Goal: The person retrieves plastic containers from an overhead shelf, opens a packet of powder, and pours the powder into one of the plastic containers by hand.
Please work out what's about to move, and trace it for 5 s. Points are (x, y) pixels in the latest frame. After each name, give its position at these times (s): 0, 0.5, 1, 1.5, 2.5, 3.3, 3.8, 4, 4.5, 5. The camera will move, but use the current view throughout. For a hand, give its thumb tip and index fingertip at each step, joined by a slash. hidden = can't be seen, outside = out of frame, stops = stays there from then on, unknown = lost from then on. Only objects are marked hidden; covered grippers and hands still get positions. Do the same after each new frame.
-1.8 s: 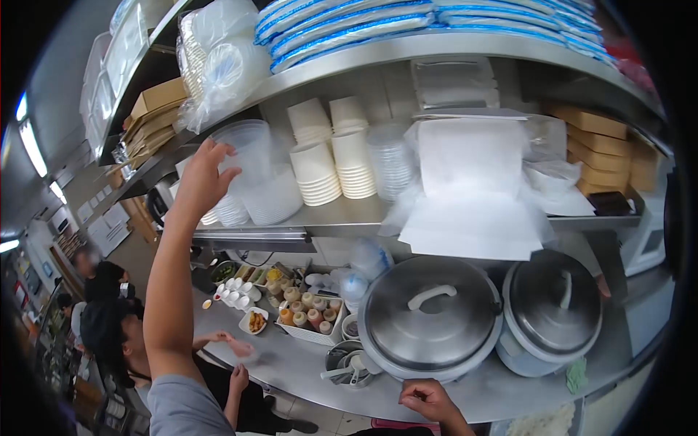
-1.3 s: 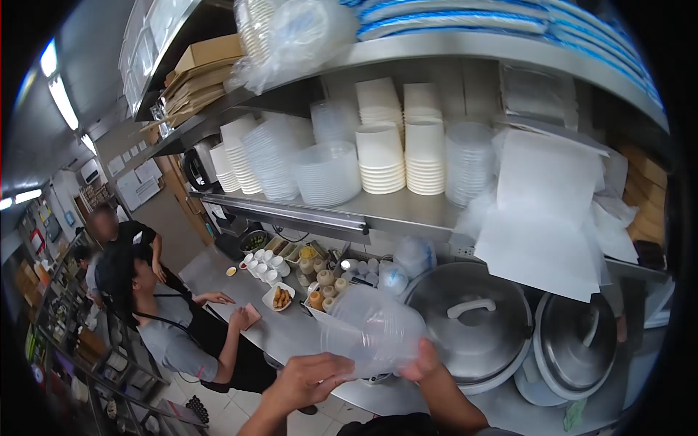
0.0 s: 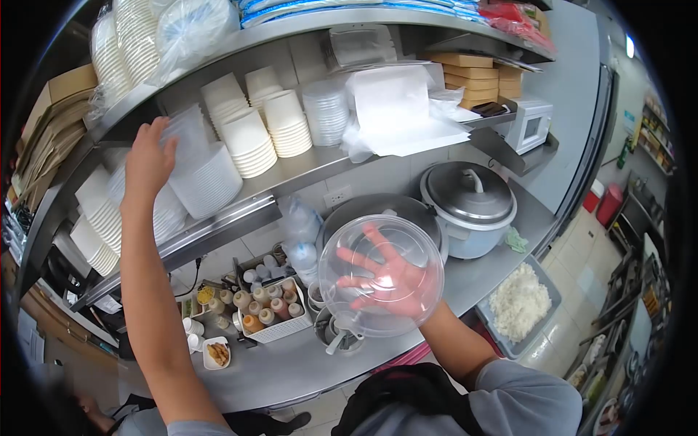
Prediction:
clear round plastic container: (381, 275) (319, 254) (187, 391) hidden hidden outside hidden outside outside outside
clear round plastic container: (189, 135) (168, 154) (168, 154) (168, 154) hidden hidden hidden hidden hidden hidden
left hand: (170, 133)/(166, 116) (290, 338)/(243, 304) (213, 430)/(206, 421) outside outside outside unknown
right hand: (441, 251)/(364, 226) (373, 227)/(314, 212) (284, 317)/(218, 291) outside outside outside outside outside outside outside

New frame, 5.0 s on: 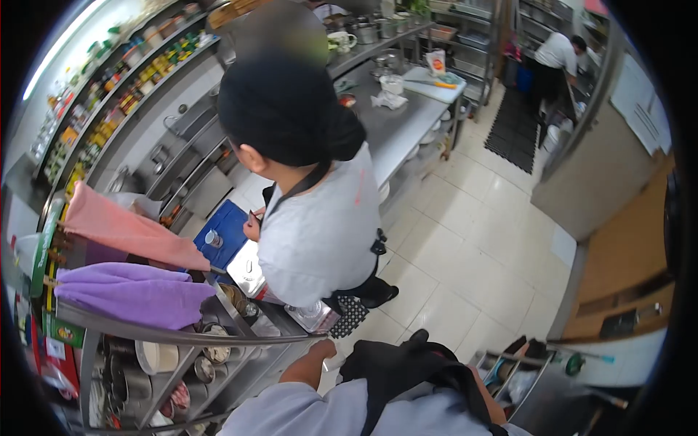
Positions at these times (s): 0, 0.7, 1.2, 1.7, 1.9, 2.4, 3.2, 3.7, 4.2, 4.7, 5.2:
clear round plastic container: (329, 363) (385, 308) (470, 157) (425, 110) (414, 111) (413, 104) stops
white and red powder packet: (436, 62) (436, 62) (436, 62) (436, 62) (436, 62) (436, 62) (427, 51) (438, 72) (439, 81) (412, 108) (411, 100)
left hand: (330, 350)/(329, 349) (399, 282)/(398, 280) (475, 137)/(472, 140) (440, 102)/(440, 102) (434, 100)/(434, 99) (433, 89)/(426, 85) (434, 71)/(428, 74) (435, 78)/(444, 76) (434, 76)/(433, 72) (415, 90)/(407, 95) (409, 86)/(398, 94)
right hand: (460, 364)/(458, 365) (513, 287)/(511, 288) (541, 267)/(538, 269) (528, 191)/(527, 193) (502, 130)/(500, 132) (442, 50)/(440, 48) (439, 45)/(438, 45) (452, 34)/(451, 34) (452, 47)/(450, 47) (449, 60)/(441, 58) (426, 72)/(420, 74)

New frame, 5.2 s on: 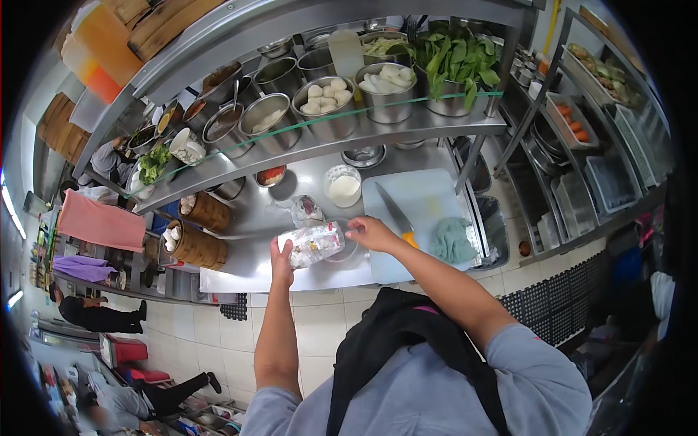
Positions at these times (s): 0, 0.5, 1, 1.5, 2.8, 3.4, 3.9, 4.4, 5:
white and red powder packet: (312, 243) (322, 240) (329, 236) (332, 235) (315, 232) (321, 234) (325, 239) stops
left hand: (288, 238)/(281, 233) (304, 229)/(293, 220) (325, 224)/(313, 211) (327, 223)/(321, 214) (318, 253)/(307, 243) (316, 250)/(310, 244) (306, 250)/(305, 249) (313, 248)/(305, 247) (302, 242)/(296, 244)
right hand: (346, 233)/(348, 222) (360, 234)/(361, 229) (365, 235)/(365, 233) (359, 234)/(360, 232) (328, 227)/(328, 209) (325, 227)/(321, 223) (328, 227)/(327, 225) (328, 228)/(328, 226) (351, 222)/(349, 218)

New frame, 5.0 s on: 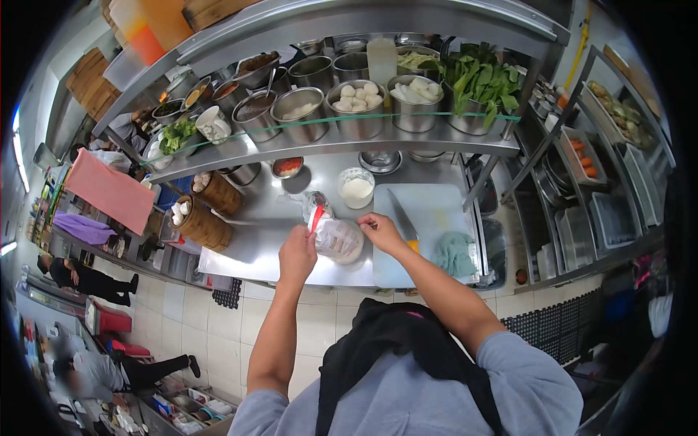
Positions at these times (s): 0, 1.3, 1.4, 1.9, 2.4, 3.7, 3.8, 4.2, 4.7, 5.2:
white and red powder packet: (333, 234) (313, 251) (317, 249) (401, 216) (521, 240) hidden hidden hidden (481, 267) (481, 267)
plastic tub with white powder residue: (356, 187) (356, 187) (356, 187) (356, 187) (356, 187) (336, 180) (328, 193) (326, 225) (344, 231) (346, 235)
left hand: (313, 232)/(307, 233) (288, 269)/(292, 267) (295, 269)/(300, 265) (378, 238)/(384, 234) (511, 257)/(508, 256) (316, 177)/(316, 163) (310, 183)/(313, 171) (319, 212)/(320, 210) (342, 213)/(339, 213) (341, 215)/(339, 208)
right hand: (362, 222)/(361, 217) (361, 252)/(363, 239) (356, 259)/(361, 240) (403, 251)/(417, 222) (520, 246)/(524, 243) (479, 332)/(477, 331) (472, 327)/(472, 325) (456, 320)/(456, 318) (462, 348)/(460, 348) (471, 333)/(469, 332)

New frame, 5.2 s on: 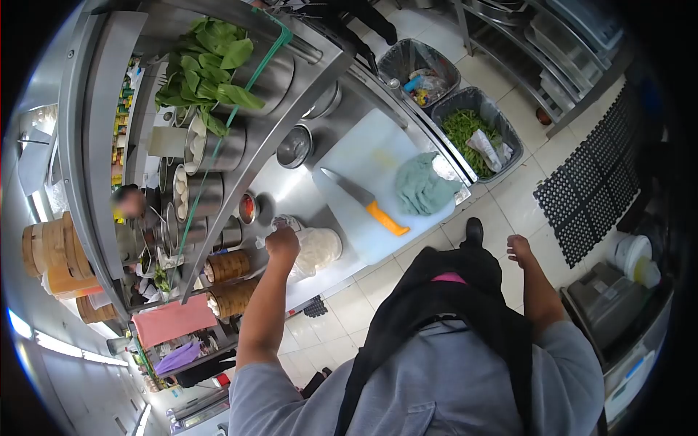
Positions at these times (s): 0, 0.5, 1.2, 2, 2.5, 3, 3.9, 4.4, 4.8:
plastic tub with white powder residue: (302, 254) (299, 253) (299, 255) (293, 270) (319, 261) (542, 218) (615, 256) (621, 296) (637, 318)
left hand: (289, 239)/(285, 232) (285, 241)/(282, 235) (286, 244)/(283, 241) (280, 250)/(276, 247) (287, 269)/(279, 248) (528, 224)/(532, 206) (620, 247)/(621, 237) (624, 287)/(627, 278) (634, 322)/(633, 314)
right hand: (509, 237)/(507, 236) (509, 235)/(507, 235) (510, 235)/(509, 233) (521, 233)/(519, 232) (529, 312)/(528, 310) (560, 354)/(562, 351) (571, 389)/(565, 384) stops

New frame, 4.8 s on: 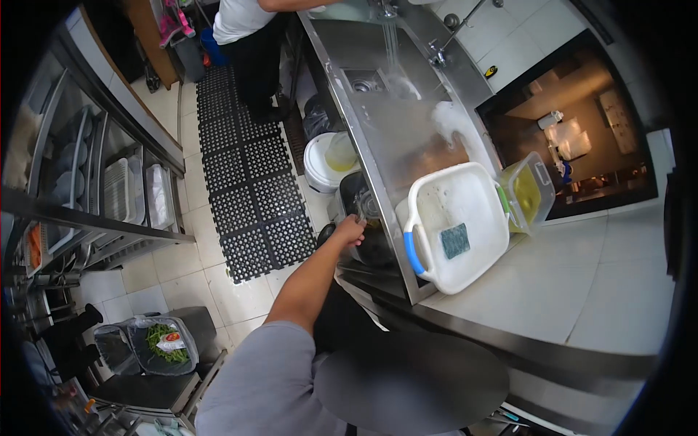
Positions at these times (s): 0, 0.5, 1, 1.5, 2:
left hand: (366, 220)/(358, 216) (233, 276)/(229, 261) (194, 377)/(207, 351) outside outside
right hand: (408, 341)/(406, 339) (370, 322)/(370, 319) (223, 420)/(199, 401) (341, 375)/(348, 374) (233, 414)/(238, 409)

